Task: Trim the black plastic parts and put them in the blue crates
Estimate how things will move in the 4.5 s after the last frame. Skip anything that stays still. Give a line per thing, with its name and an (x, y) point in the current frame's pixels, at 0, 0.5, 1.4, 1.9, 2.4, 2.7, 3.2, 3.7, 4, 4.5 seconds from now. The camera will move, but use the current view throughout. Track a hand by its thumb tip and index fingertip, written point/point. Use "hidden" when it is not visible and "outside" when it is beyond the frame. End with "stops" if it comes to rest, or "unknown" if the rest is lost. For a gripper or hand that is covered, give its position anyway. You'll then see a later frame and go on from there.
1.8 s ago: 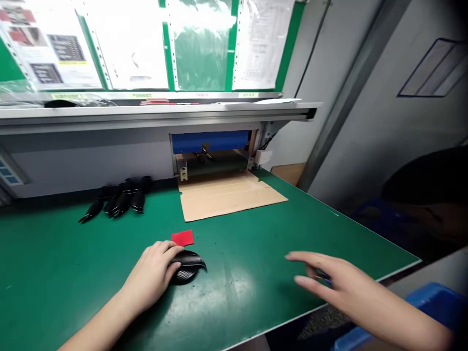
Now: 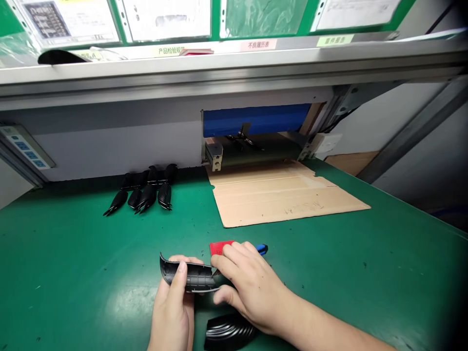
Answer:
blue utility knife: (245, 257) (248, 256) (254, 265) (261, 282) (244, 279) (253, 262) (257, 254) (261, 260) hidden hidden
curved black plastic part: (190, 276) (191, 281) (196, 291) (177, 272) (209, 301) (176, 274) (172, 275) stops
curved black plastic part: (230, 331) (230, 331) (230, 331) (232, 334) (222, 293) (193, 257) (197, 267) (199, 273) (196, 271) (197, 267)
left hand: (181, 260)/(190, 262) (183, 266)/(188, 265) (187, 276)/(190, 273) (169, 251)/(178, 250) (242, 333)/(233, 304) (183, 259)/(185, 240) (181, 267)/(185, 247) (184, 279)/(184, 254) (184, 278)/(183, 252) (183, 275)/(181, 249)
right hand: (215, 301)/(213, 267) (216, 300)/(228, 275) (220, 314)/(234, 289) outside/(245, 310) (232, 282)/(227, 284) (224, 312)/(219, 260) (233, 303)/(227, 263) (223, 291)/(238, 278) (230, 296)/(238, 289) (240, 292)/(241, 293)

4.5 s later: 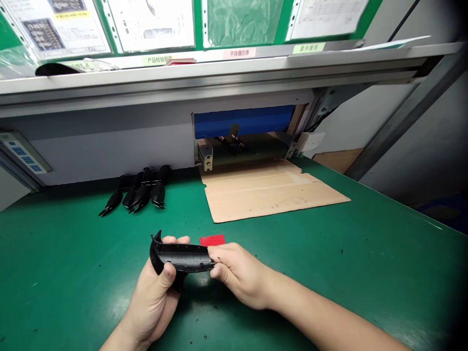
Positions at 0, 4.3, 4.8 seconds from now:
black plastic sprue with attached parts: (232, 142) (232, 142) (242, 153)

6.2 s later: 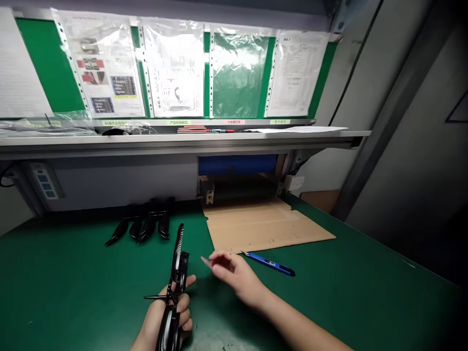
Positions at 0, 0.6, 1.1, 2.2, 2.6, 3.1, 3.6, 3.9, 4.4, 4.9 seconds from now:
red sanding pad: (208, 263) (217, 280) (209, 285) (204, 302) (207, 306) (205, 287) (217, 280) (215, 282) (214, 293) (214, 293)
black plastic sprue with attached parts: (173, 295) (181, 311) (173, 313) (172, 311) (173, 314) (174, 317) (175, 320) (171, 315) (211, 347) outside
left hand: (179, 276)/(193, 275) (189, 293)/(199, 288) (191, 294)/(190, 323) (191, 297)/(195, 313) (189, 294)/(197, 302) (192, 296)/(199, 303) (195, 297)/(203, 306) (187, 284)/(198, 288) (220, 350)/(211, 296) outside
right hand: (214, 266)/(207, 262) (219, 263)/(211, 265) (207, 300)/(202, 285) (210, 294)/(201, 291) (210, 285)/(207, 288) (216, 285)/(204, 288) (221, 276)/(211, 280) (216, 282)/(210, 285) outside/(219, 334) outside

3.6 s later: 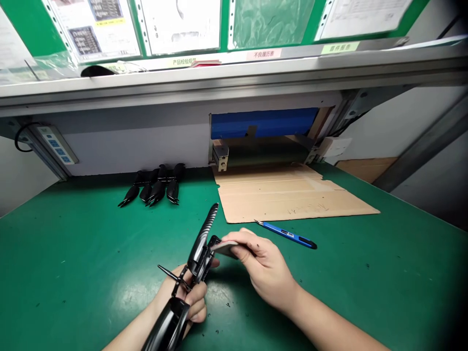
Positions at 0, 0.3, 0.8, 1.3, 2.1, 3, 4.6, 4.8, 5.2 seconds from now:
red sanding pad: (226, 249) (224, 250) (225, 260) stops
black plastic sprue with attached parts: (181, 280) (177, 275) (216, 307) (216, 317) (204, 247) (193, 289) hidden hidden hidden
nested curved black plastic parts: hidden hidden hidden hidden hidden hidden hidden (218, 255) (201, 279)
left hand: (201, 263)/(209, 271) (193, 251)/(205, 254) (225, 314)/(218, 262) (222, 335)/(195, 332) (196, 251)/(202, 265) (184, 262)/(180, 278) (149, 222)/(155, 215) (189, 252)/(201, 238) (208, 259)/(217, 246)
right hand: (230, 248)/(218, 250) (225, 253)/(217, 254) (222, 325)/(225, 297) (236, 322)/(236, 324) (224, 255)/(224, 241) (227, 287)/(226, 285) unknown

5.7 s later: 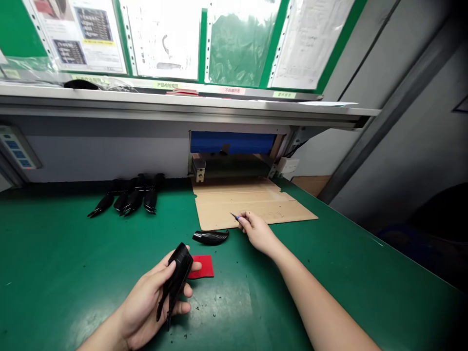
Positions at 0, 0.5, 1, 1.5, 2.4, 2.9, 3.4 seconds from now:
blue utility knife: (246, 223) (210, 258) (216, 251) (216, 256) (215, 261) (222, 260) (207, 276)
nested curved black plastic parts: (175, 281) (172, 290) (169, 306) (165, 314) (169, 311) (166, 310) (166, 299)
left hand: (178, 261)/(185, 252) (183, 265)/(186, 278) (185, 275)/(186, 289) (183, 284)/(185, 295) (186, 284)/(182, 297) (186, 280)/(188, 292) (178, 264)/(185, 272)
right hand: (239, 219)/(236, 222) (202, 258)/(192, 259) (186, 290)/(197, 265) (183, 285)/(202, 276) (195, 274)/(210, 271) (199, 275)/(213, 275) (188, 282)/(186, 281)

